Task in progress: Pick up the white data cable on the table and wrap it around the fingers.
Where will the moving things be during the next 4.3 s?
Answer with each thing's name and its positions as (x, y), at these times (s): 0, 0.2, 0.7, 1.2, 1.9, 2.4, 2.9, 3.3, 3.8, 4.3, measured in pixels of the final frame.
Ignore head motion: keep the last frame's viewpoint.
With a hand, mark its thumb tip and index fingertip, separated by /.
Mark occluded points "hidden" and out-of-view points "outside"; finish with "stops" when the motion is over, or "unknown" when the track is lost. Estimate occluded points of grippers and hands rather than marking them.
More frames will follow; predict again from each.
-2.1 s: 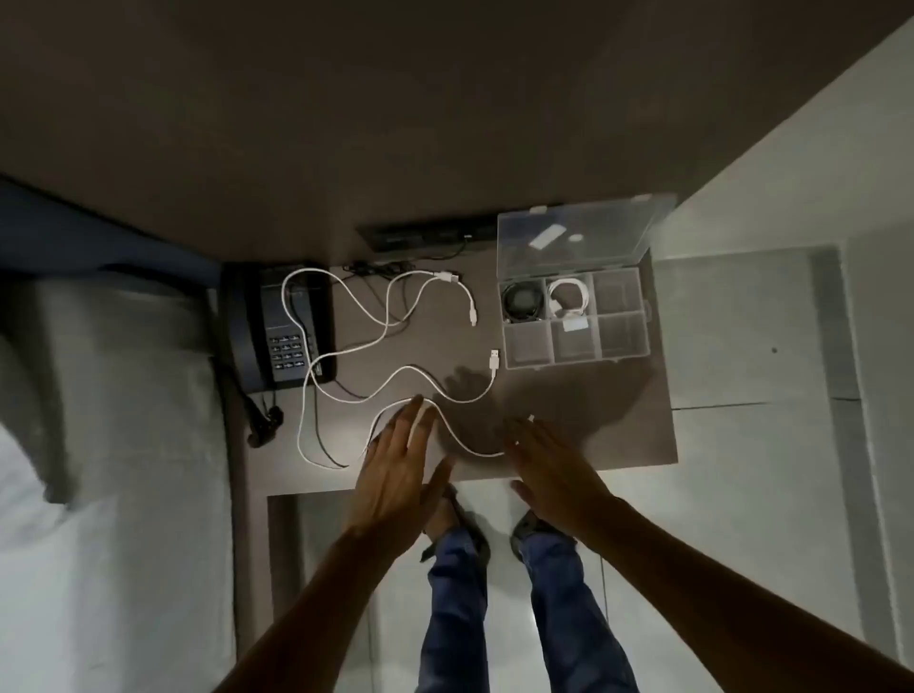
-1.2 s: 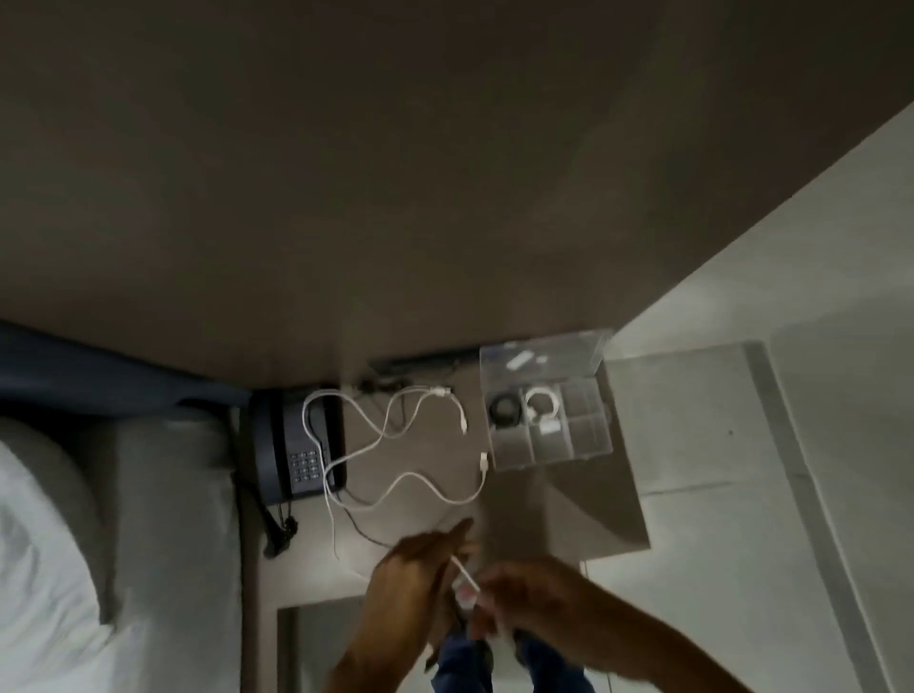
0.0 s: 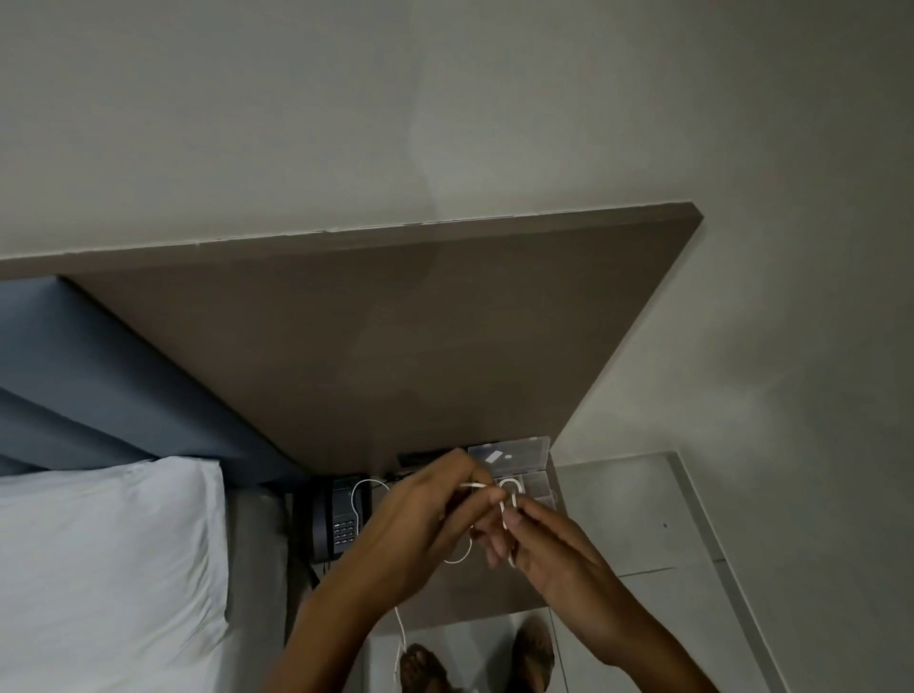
white data cable: (493, 493) (494, 492) (522, 460) (519, 529) (544, 444) (525, 523) (562, 435) (549, 462) (535, 503) (547, 468)
left hand: (494, 490)/(494, 500) (491, 482)/(488, 495) (518, 518)/(516, 545) (525, 507)/(512, 520) (548, 522)/(556, 554) (516, 478)/(509, 479) (549, 492)/(553, 525) (529, 535)/(527, 565) (510, 479)/(514, 475) (517, 525)/(528, 546)
right hand: (508, 508)/(479, 511) (502, 517)/(477, 527) (547, 440)/(507, 413) (524, 505)/(491, 536) (569, 420)/(530, 400) (542, 475)/(499, 531) (581, 406)/(554, 392) (537, 476)/(504, 484) (540, 490)/(565, 563) (571, 437)/(531, 428)

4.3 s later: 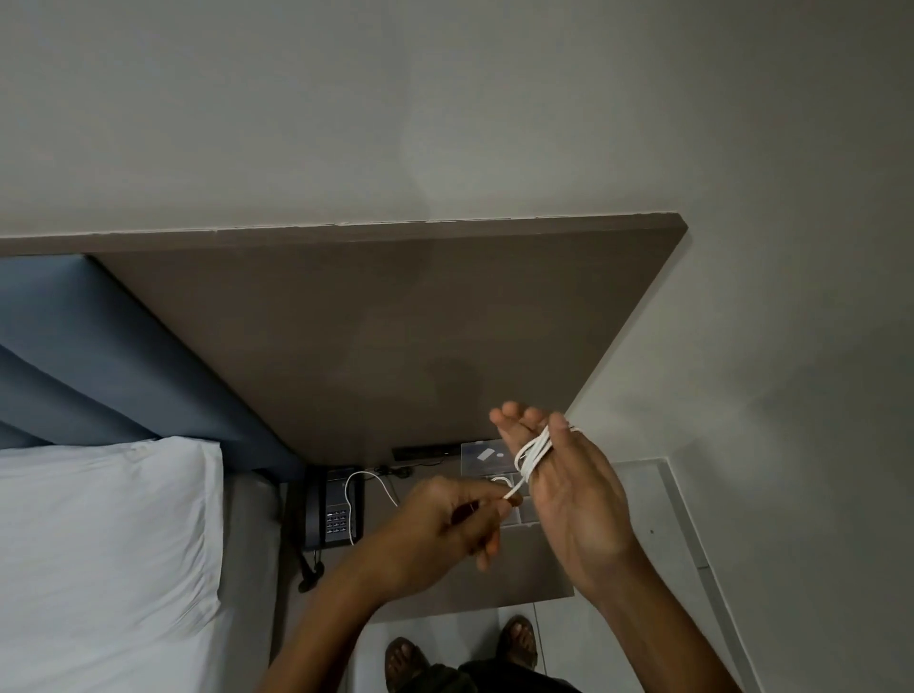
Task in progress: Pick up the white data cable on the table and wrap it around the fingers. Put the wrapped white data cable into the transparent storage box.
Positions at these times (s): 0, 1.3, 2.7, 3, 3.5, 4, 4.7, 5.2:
white data cable: (533, 453) (524, 448) (506, 459) (490, 504) (452, 561) (530, 516) (538, 506) (534, 480)
left hand: (501, 500)/(511, 521) (495, 455)/(514, 429) (512, 475)/(504, 459) (467, 451)/(458, 405) (458, 515)/(482, 508) (523, 506)/(531, 498) (528, 502)/(529, 496) (525, 472)/(523, 472)
right hand: (554, 420)/(517, 410) (542, 421)/(499, 399) (518, 433)/(472, 425) (491, 454)/(475, 476) (451, 488)/(457, 535) (532, 500)/(535, 519) (544, 503)/(542, 502) (540, 478)/(539, 479)

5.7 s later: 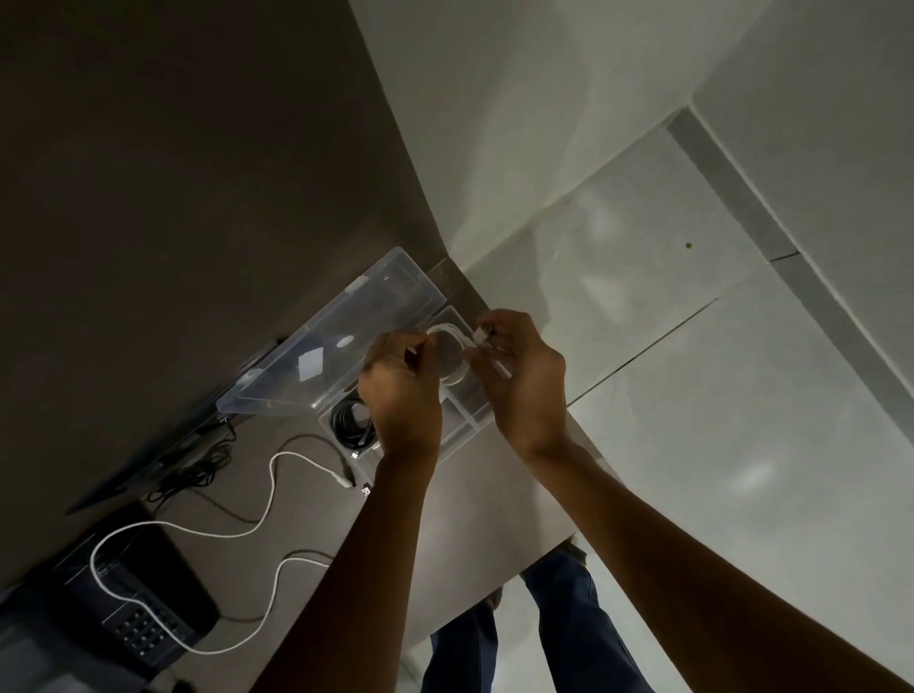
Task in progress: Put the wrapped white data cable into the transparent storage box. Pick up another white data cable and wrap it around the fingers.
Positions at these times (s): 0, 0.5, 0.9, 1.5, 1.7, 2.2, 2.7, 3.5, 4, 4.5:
white data cable: (448, 351) (445, 345) (436, 352) (441, 345) (444, 345) (444, 349) (447, 347) (430, 370) stops
white data cable: (96, 550) (96, 550) (96, 550) (96, 550) (96, 550) (96, 550) (96, 550) (96, 550) (96, 559) outside
left hand: (429, 337)/(426, 343) (424, 345)/(426, 349) (437, 385)/(429, 369) (447, 355)/(434, 350) (450, 354)/(431, 344) (440, 358)/(426, 350) (439, 348)/(428, 339) (345, 555)/(332, 560) (356, 584)/(359, 568) unknown
right hand: (484, 344)/(488, 324) (460, 341)/(453, 326) (455, 338)/(460, 330) (458, 361)/(462, 328) (464, 368)/(467, 336) (459, 341)/(466, 328) (460, 329)/(479, 314) (450, 564)/(441, 514) (389, 588)/(366, 543) unknown

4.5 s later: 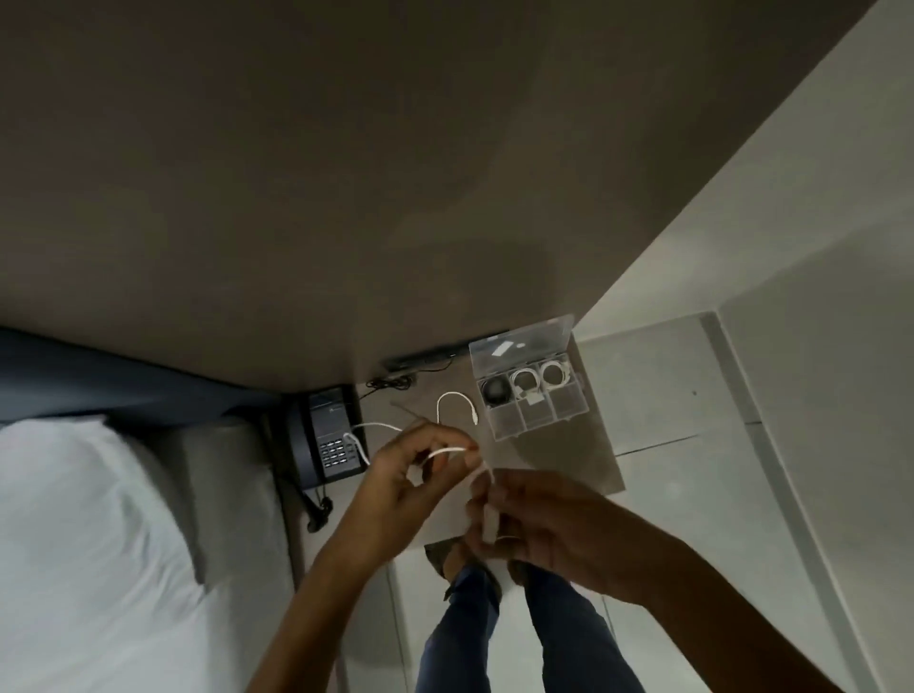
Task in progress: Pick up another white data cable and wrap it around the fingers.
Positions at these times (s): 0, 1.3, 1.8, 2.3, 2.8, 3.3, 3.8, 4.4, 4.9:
white data cable: (360, 427) (721, 429) (665, 318) (757, 313) (656, 270) (754, 274) (711, 217) (802, 268) (727, 293)

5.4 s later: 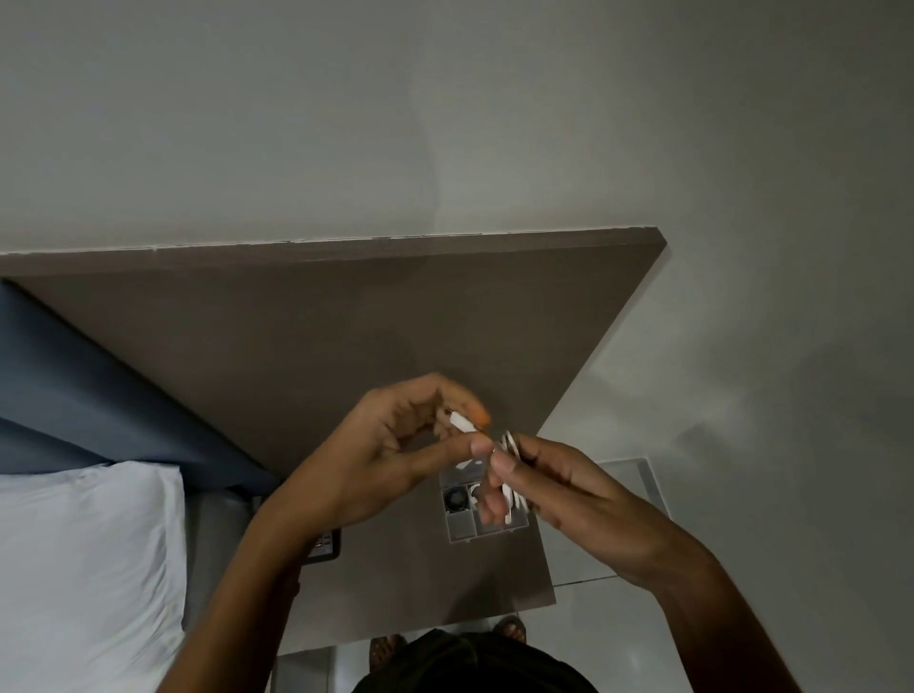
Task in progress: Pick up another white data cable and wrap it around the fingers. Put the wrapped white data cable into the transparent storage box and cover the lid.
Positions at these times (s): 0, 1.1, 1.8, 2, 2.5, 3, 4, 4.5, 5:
white data cable: (511, 472) (522, 484) (520, 486) (521, 474) (518, 497) (508, 534) (512, 513) stops
left hand: (474, 443)/(481, 423) (508, 427)/(530, 414) (493, 474)/(515, 445) (490, 459)/(502, 435) (499, 486)/(509, 470) (496, 527)/(505, 523) (507, 501)/(504, 498) (501, 512)/(503, 512) (504, 508)/(501, 508)
right hand: (498, 445)/(470, 472) (530, 436)/(540, 485) (530, 443)/(535, 494) (530, 430)/(525, 479) (535, 455)/(506, 487) (522, 522)/(511, 515) (518, 506)/(521, 502) (519, 518)/(524, 511) (519, 511)/(528, 511)

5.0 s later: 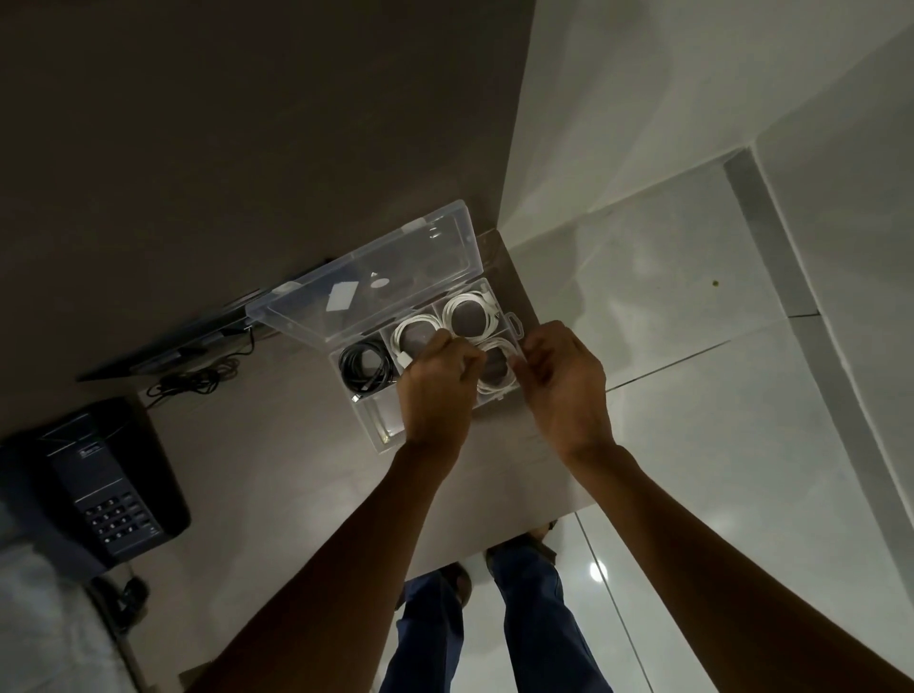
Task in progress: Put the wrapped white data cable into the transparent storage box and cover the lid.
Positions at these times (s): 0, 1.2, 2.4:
transparent storage box lid: (368, 276) (424, 352) (421, 356)
left hand: (475, 358)/(469, 361) (420, 400)/(420, 378) (410, 425)/(404, 384)
right hand: (510, 355)/(529, 350) (518, 366)/(525, 358) (500, 398)/(496, 356)

